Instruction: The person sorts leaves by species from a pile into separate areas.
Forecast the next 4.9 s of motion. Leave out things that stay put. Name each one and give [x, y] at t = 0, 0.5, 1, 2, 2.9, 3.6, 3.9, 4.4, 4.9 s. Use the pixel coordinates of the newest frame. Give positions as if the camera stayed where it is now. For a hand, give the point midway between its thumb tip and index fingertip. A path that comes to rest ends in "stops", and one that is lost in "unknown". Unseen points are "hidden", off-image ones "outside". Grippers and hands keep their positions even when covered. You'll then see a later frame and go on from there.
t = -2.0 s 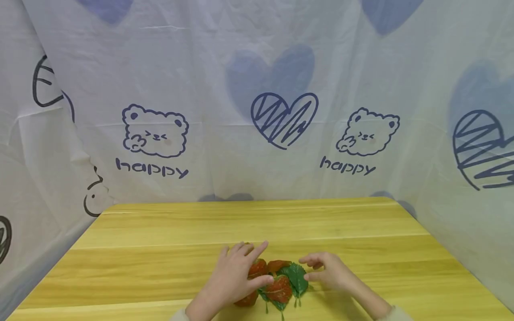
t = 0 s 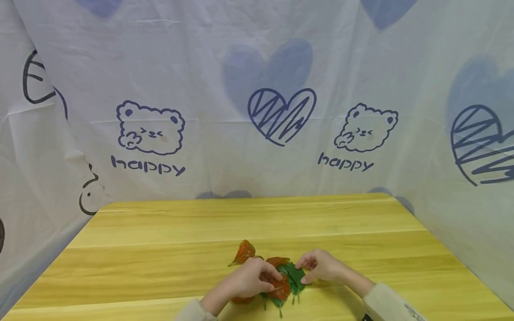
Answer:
red-orange leaf: [279, 288] [274, 279] [254, 257] [213, 238] [197, 247] stops
left hand: [276, 279] [272, 267] [252, 248] [211, 232] [197, 238] [195, 237] [194, 231] [215, 233] [239, 252]

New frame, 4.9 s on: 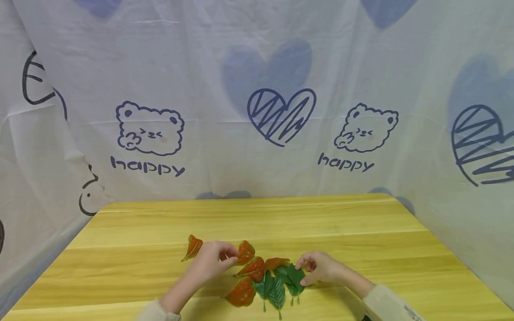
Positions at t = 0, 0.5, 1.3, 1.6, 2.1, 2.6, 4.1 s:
dark green leaf: [296, 276] [296, 276] [296, 276] [296, 276] [297, 276] [299, 271] [316, 244]
left hand: [238, 253] [248, 278] [244, 291] stops
right hand: [294, 271] [294, 271] [293, 270] [292, 271] [292, 271] [294, 267] [312, 238]

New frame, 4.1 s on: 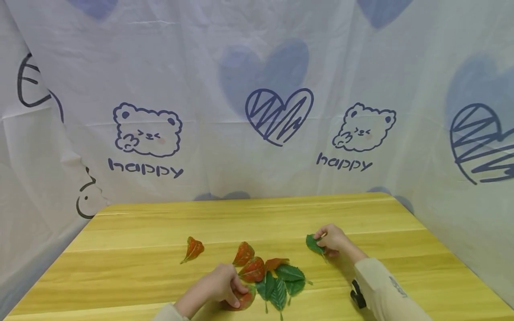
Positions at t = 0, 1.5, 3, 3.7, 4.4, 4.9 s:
left hand: [242, 294] [242, 293] [242, 293] [249, 289] [267, 260] [274, 254]
right hand: [312, 238] [305, 250] [292, 272] stops

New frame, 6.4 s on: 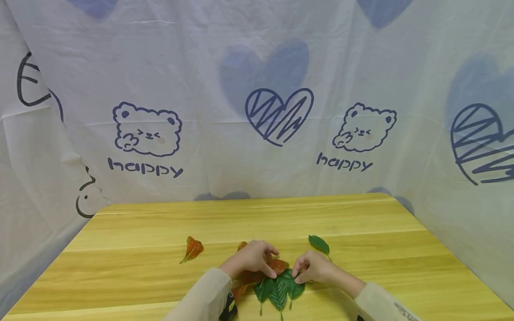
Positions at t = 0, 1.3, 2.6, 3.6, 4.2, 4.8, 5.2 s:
red-orange leaf: [278, 267] [274, 264] [250, 236] [213, 238] [204, 246] stops
left hand: [276, 260] [276, 257] [252, 230] [216, 232] [208, 238] [210, 237] [206, 232]

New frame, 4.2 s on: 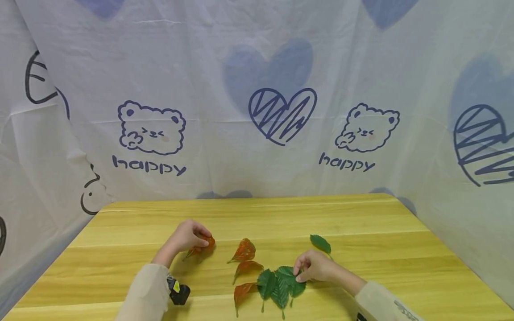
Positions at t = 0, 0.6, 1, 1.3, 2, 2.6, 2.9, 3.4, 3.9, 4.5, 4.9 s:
broad red-orange leaf: [243, 292] [243, 292] [243, 292] [243, 292] [243, 292] [243, 292] [242, 292] [247, 299] stops
green serrated leaf: [288, 276] [287, 276] [287, 276] [287, 276] [289, 272] [289, 270] [290, 270] [290, 270] [293, 268] [303, 263] [315, 250]
left hand: [211, 236] [212, 235] [208, 230] [219, 226] [237, 245] [248, 270] [250, 276] [253, 291] [251, 294] stops
right hand: [292, 272] [292, 272] [292, 271] [292, 270] [292, 266] [293, 265] [293, 265] [293, 266] [294, 264] [302, 255] [313, 248]

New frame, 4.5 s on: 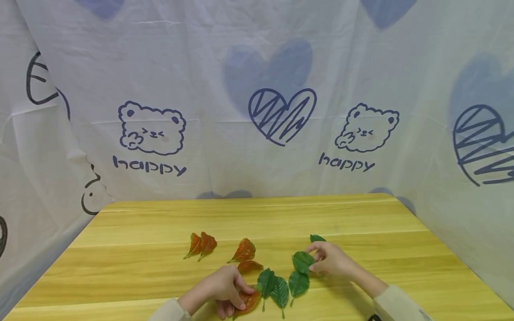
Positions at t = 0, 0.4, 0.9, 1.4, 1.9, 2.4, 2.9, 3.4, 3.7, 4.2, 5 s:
green serrated leaf: [303, 262] [314, 250] [326, 231] [334, 235] stops
right hand: [302, 255] [313, 248] [326, 230] [333, 235] [334, 240] [333, 241] [330, 240] [319, 244] [312, 249] [300, 262] [297, 273]

